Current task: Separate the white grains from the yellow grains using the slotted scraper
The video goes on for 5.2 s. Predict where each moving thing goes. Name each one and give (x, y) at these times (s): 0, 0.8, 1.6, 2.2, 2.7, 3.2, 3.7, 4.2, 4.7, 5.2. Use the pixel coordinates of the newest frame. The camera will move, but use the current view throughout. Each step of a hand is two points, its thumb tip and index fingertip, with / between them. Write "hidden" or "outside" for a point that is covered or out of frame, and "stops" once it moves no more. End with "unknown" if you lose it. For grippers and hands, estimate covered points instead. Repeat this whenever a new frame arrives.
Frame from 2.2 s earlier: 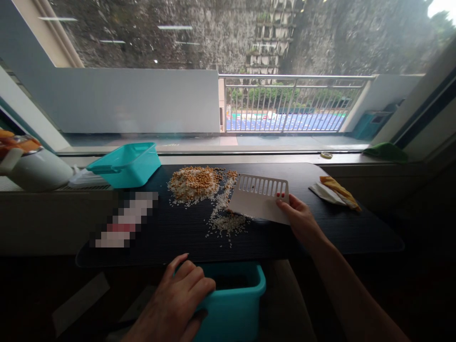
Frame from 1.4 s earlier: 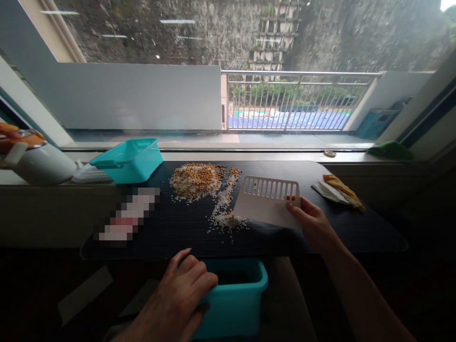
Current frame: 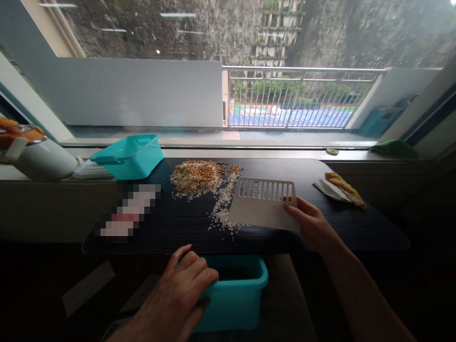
white slotted scraper: (264, 202) (258, 215) (264, 196) (268, 203) (263, 197) (260, 199) (263, 201) (268, 203) stops
left hand: (196, 295)/(219, 290) (193, 296)/(213, 290) (194, 293)/(217, 288) (195, 294)/(217, 290) (196, 293)/(218, 288) (195, 291)/(217, 288) (194, 291)/(218, 287) (198, 286)/(219, 282) (201, 290)/(221, 286) (199, 293)/(220, 287)
right hand: (285, 204)/(281, 198) (283, 216)/(279, 211) (281, 198)/(280, 194) (288, 205)/(286, 200) (280, 198)/(279, 194) (280, 200)/(278, 196) (281, 202)/(279, 198) (292, 207)/(289, 202) stops

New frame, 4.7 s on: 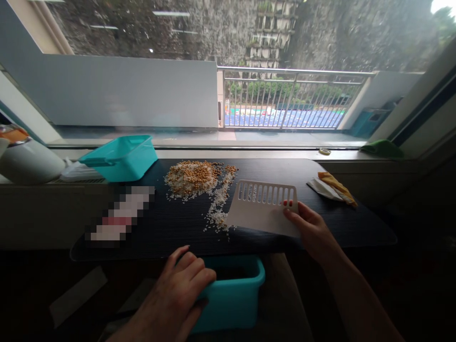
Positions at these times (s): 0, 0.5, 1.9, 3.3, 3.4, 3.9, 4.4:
white slotted scraper: (264, 206) (264, 203) (254, 209) (252, 185) (249, 188) (258, 192) (264, 197)
left hand: (197, 293)/(217, 287) (194, 295)/(216, 289) (192, 295)/(214, 290) (188, 300)/(207, 287) (189, 300)/(208, 287) (192, 296)/(211, 286) (192, 294)/(211, 285)
right hand: (285, 208)/(283, 203) (283, 207)/(281, 201) (274, 209)/(272, 205) (264, 185)/(265, 181) (264, 188)/(263, 184) (274, 192)/(273, 188) (281, 197)/(280, 193)

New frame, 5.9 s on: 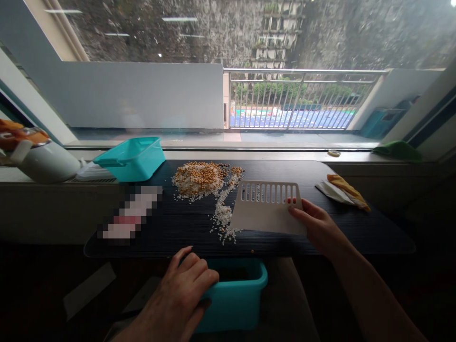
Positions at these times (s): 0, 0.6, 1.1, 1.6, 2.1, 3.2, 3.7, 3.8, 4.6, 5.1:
white slotted scraper: (268, 206) (281, 217) (261, 211) (266, 203) (262, 192) (265, 204) (258, 207) (256, 211) (238, 213) (292, 186)
teal plastic bin: (230, 294) (241, 298) (225, 296) (220, 293) (223, 292) (223, 292) (223, 292) (223, 293) (212, 293) (233, 295)
small heap of white grains: (224, 221) (226, 220) (220, 219) (226, 223) (230, 221) (225, 224) (221, 224) (219, 224) (222, 241) (231, 220)
left hand: (198, 297)/(218, 291) (206, 299)/(227, 294) (191, 299)/(213, 291) (186, 296)/(209, 291) (191, 294)/(213, 289) (189, 295)/(213, 289) (190, 294)/(213, 289) (189, 295)/(212, 288) (177, 297)/(201, 290) (198, 300)/(220, 293)
right hand: (289, 206)/(285, 201) (306, 220)/(300, 214) (283, 212)/(280, 208) (286, 206)/(284, 201) (279, 195)/(278, 190) (286, 205)/(283, 200) (280, 208)/(276, 203) (277, 210)/(273, 205) (259, 212)/(256, 208) (308, 191)/(309, 186)

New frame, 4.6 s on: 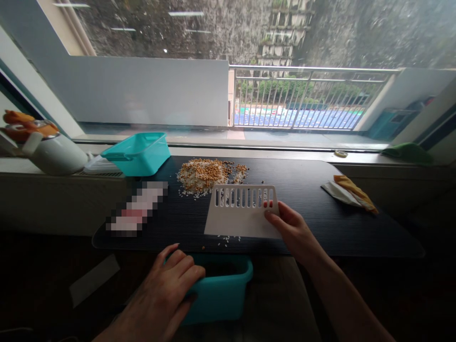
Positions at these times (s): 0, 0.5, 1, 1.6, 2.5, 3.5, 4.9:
white slotted scraper: (243, 210) (299, 185) (285, 178) (277, 187) (272, 199) (270, 205) (261, 212)
teal plastic bin: (216, 288) (237, 290) (245, 289) (245, 289) (244, 290) (238, 288) (235, 288)
small heap of white grains: (227, 237) (236, 217) (236, 217) (236, 218) (232, 219) (228, 218) (221, 217)
left hand: (182, 290)/(205, 284) (203, 294)/(225, 288) (213, 286)/(234, 283) (213, 291)/(233, 285) (209, 293)/(231, 286) (205, 290)/(227, 285) (205, 288)/(226, 286)
right hand: (265, 210)/(261, 206) (315, 190)/(316, 186) (299, 181)/(301, 178) (294, 191)/(294, 187) (292, 200)/(289, 196) (292, 205)/(288, 200) (283, 211)/(278, 205)

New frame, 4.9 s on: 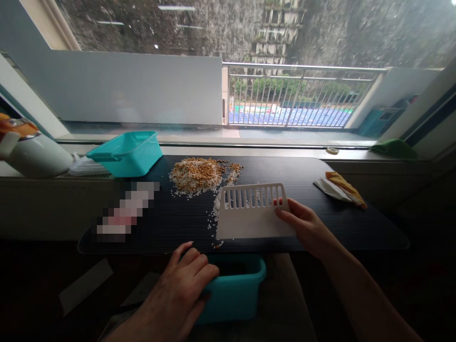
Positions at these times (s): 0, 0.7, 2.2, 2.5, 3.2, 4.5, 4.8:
white slotted scraper: (254, 211) (257, 204) (256, 160) (253, 165) (257, 172) (277, 197) (272, 198)
teal plastic bin: (229, 288) (226, 287) (227, 284) (228, 286) (237, 287) (242, 286) (242, 285)
small heap of white grains: (214, 217) (218, 220) (229, 217) (229, 217) (231, 216) (228, 218) (227, 218)
left hand: (199, 290)/(220, 286) (196, 289)/(217, 285) (194, 288)/(215, 281) (195, 289)/(216, 282) (206, 288)/(226, 282) (216, 287)/(234, 282) (218, 283)/(237, 278)
right hand: (275, 208)/(271, 203) (279, 205)/(275, 199) (264, 164)/(267, 161) (263, 168)/(266, 165) (271, 176)/(272, 171) (295, 199)/(298, 187) (289, 199)/(291, 187)

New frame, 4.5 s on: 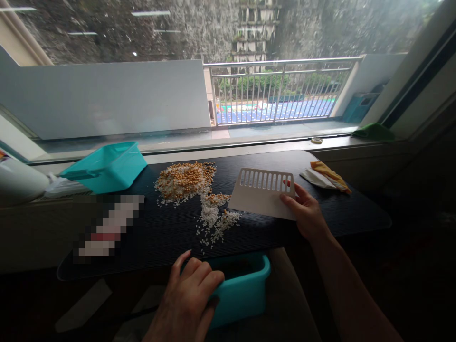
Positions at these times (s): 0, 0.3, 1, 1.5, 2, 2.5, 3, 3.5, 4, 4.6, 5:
white slotted scraper: (264, 193) (258, 195) (255, 198) (255, 195) (251, 200) (249, 201) (251, 203) (249, 204) (248, 212) (254, 201) (253, 189)
teal plastic bin: (234, 289) (234, 288) (232, 288) (231, 287) (228, 287) (227, 288) (224, 289) stops
small heap of white grains: (215, 221) (214, 221) (212, 223) (214, 223) (211, 224) (209, 225) (209, 226) (208, 225) (206, 223) (209, 225) (215, 224)
left hand: (208, 294)/(225, 286) (210, 289)/(228, 281) (207, 290)/(227, 281) (205, 290)/(223, 285) (203, 290)/(221, 285) (201, 290)/(219, 284) (199, 290)/(217, 285) stops
right hand: (280, 193)/(283, 181) (275, 194)/(276, 181) (271, 195)/(272, 183) (270, 193)/(271, 182) (268, 196)/(267, 185) (267, 197)/(265, 186) (267, 198)/(264, 186) (268, 199)/(265, 187) (268, 204)/(263, 191) (273, 197)/(271, 184) (267, 187)/(269, 177)

